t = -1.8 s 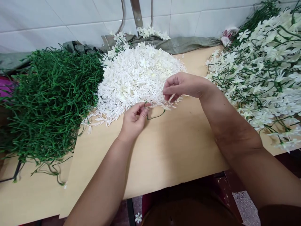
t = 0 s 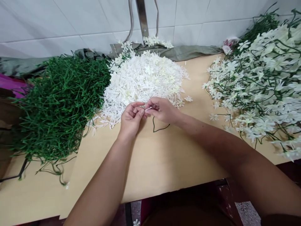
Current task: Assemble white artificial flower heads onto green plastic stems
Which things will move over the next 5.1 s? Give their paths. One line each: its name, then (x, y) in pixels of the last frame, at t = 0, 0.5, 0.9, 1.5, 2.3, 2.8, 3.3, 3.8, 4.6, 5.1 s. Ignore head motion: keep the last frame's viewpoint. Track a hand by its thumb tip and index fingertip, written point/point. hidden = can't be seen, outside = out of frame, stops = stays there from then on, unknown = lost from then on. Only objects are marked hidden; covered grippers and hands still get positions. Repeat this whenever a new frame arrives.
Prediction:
white flower head: hidden hidden (124, 91) (139, 96) (134, 98) (134, 100) (135, 103) (133, 102) (133, 100) (131, 103)
left hand: (147, 108)/(142, 104) (147, 106)/(148, 109) (147, 108)/(143, 115) (145, 106)/(142, 105) (137, 103)/(138, 105) (135, 100)/(132, 105) (135, 102)/(132, 106) (136, 100)/(130, 102) (133, 100)/(129, 102) (133, 101)/(129, 103)
right hand: (144, 112)/(146, 111) (147, 101)/(153, 100) (124, 97)/(122, 98) (138, 92)/(139, 92) (137, 95)/(137, 95) (139, 98)/(137, 98) (137, 101)/(136, 101) (134, 100)/(136, 99) stops

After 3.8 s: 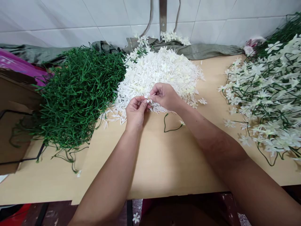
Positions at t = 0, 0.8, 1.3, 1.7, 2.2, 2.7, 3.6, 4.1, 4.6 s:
white flower head: (148, 99) (149, 98) (147, 101) (148, 99) (168, 105) (165, 106) (162, 106) (161, 106) (159, 107)
left hand: (152, 98)/(145, 100) (150, 98)/(144, 99) (150, 98)/(144, 100) (150, 98)/(145, 103) (172, 108)/(164, 105) (168, 107)/(161, 108) (166, 107)/(158, 105) (162, 105)/(156, 104) (165, 105)/(155, 107)
right hand: (149, 98)/(152, 97) (149, 99)/(150, 98) (148, 99)/(151, 99) (147, 100)/(149, 97) (163, 109)/(171, 105) (161, 107)/(168, 105) (161, 108)/(164, 108) (166, 108)/(165, 112) (164, 109)/(163, 111)

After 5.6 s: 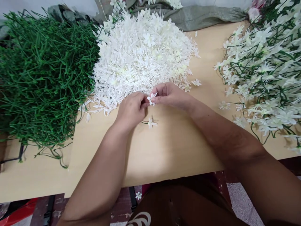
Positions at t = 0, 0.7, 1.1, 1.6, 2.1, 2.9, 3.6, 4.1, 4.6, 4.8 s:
green plastic stem: (143, 121) (138, 118) (137, 118) (136, 119) (137, 119) (142, 108) stops
white flower head: (151, 122) (146, 122) (144, 122) (142, 121) (142, 122) (136, 123) stops
left hand: (146, 105)/(146, 104) (152, 98)/(147, 99) (152, 98)/(148, 99) (154, 97)/(146, 101) (153, 99)/(145, 104) (153, 97)/(143, 101) (153, 94)/(144, 100) (150, 97)/(145, 100) (153, 91)/(148, 102) (153, 92)/(149, 102)
right hand: (149, 103)/(152, 98) (150, 98)/(156, 92) (150, 98)/(156, 93) (146, 102)/(154, 95) (143, 105)/(155, 98) (144, 106)/(153, 99) (146, 103)/(154, 93) (141, 107)/(151, 98) (149, 99)/(153, 94) (147, 99)/(154, 94)

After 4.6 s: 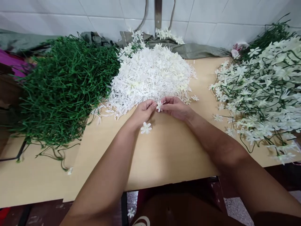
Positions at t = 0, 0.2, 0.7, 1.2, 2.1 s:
green plastic stem: (152, 114) (153, 114) (154, 115) (155, 114) (158, 104)
white flower head: (146, 128) (146, 128) (150, 129) (151, 128) (151, 124)
white flower head: (159, 106) (159, 105) (160, 106) (160, 105) (173, 105)
right hand: (160, 108)/(161, 104) (159, 108)/(163, 105) (158, 108)/(162, 104) (157, 110)/(163, 105) (166, 100)/(175, 102)

